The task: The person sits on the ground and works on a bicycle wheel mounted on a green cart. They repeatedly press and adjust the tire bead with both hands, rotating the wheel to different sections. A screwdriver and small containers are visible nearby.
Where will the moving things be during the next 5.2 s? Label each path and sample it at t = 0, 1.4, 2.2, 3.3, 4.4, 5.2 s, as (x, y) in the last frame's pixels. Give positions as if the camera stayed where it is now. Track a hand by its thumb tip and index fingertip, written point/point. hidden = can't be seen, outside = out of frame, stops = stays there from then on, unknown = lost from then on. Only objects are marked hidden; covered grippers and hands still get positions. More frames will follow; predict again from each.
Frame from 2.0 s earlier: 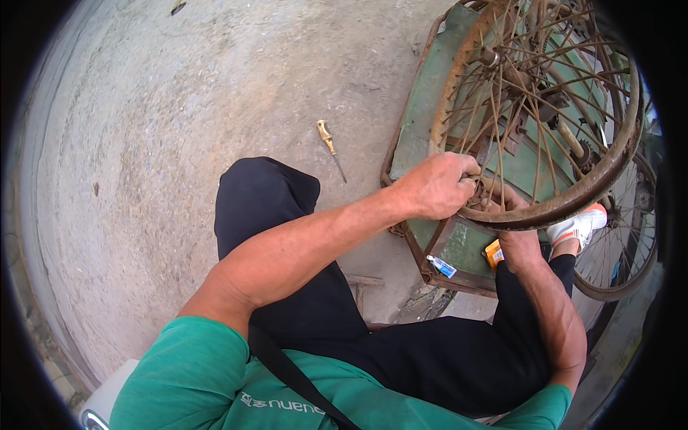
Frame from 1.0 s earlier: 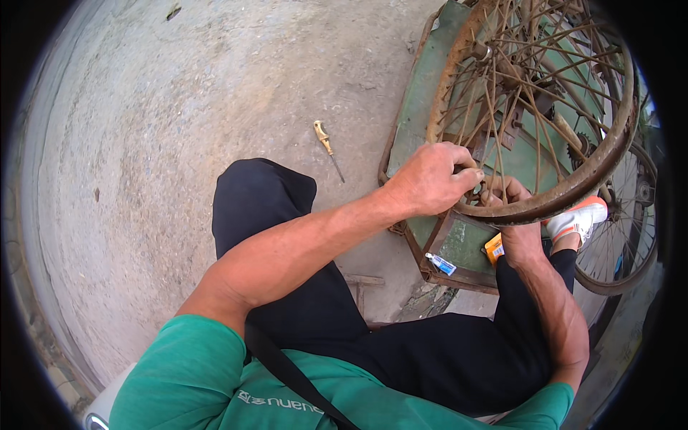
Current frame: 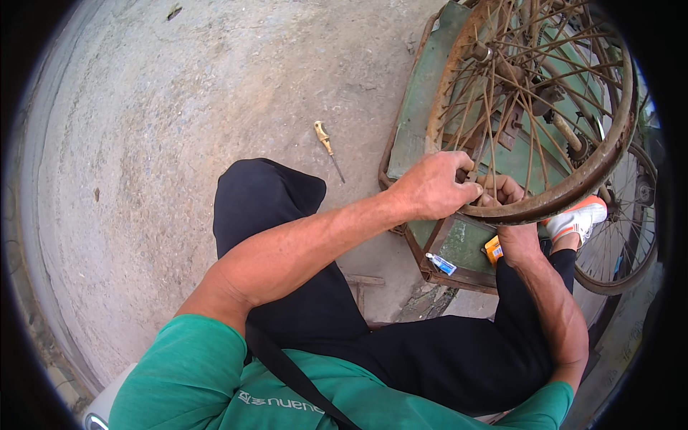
left hand: (473, 187)/(462, 168) (461, 182)/(462, 168) (458, 182)/(459, 169) stops

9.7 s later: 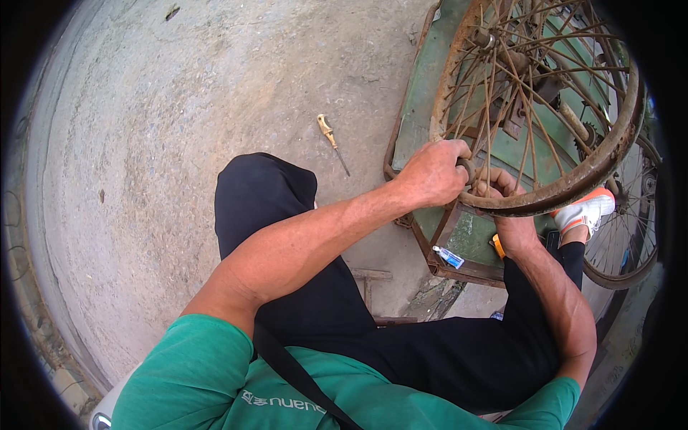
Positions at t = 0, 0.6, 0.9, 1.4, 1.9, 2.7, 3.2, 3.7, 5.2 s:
right hand: (479, 182)/(473, 179) (479, 182)/(473, 179) (478, 181)/(473, 179) (478, 182)/(473, 181) (479, 181)/(473, 179) (481, 181)/(474, 180) (481, 181)/(475, 180) (477, 187)/(472, 182) (500, 160)/(480, 164)

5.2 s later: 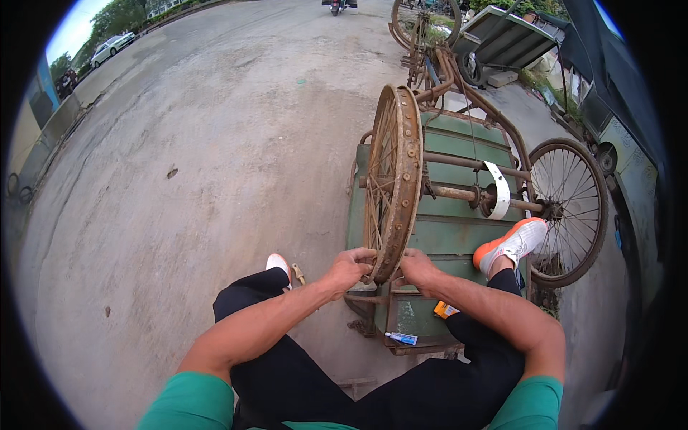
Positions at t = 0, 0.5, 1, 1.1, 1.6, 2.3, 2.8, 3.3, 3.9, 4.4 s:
small round metal spoke wrench: (369, 271) (373, 264) (381, 260) (382, 261) (380, 260) hidden hidden hidden hidden hidden

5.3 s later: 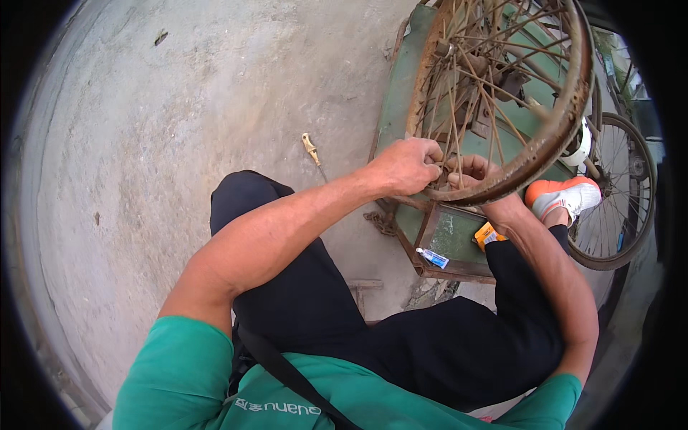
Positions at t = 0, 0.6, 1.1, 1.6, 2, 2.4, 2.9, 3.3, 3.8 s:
small round metal spoke wrench: (442, 172) (431, 173) (427, 163) (434, 163) (436, 166) stops
left hand: (435, 170)/(432, 161) (429, 165)/(420, 169) (426, 154)/(415, 159) (429, 161)/(422, 150) (437, 167)/(431, 157) (443, 165)/(437, 161) (446, 169)/(438, 160) (434, 168)/(438, 159) (436, 170)/(442, 159)

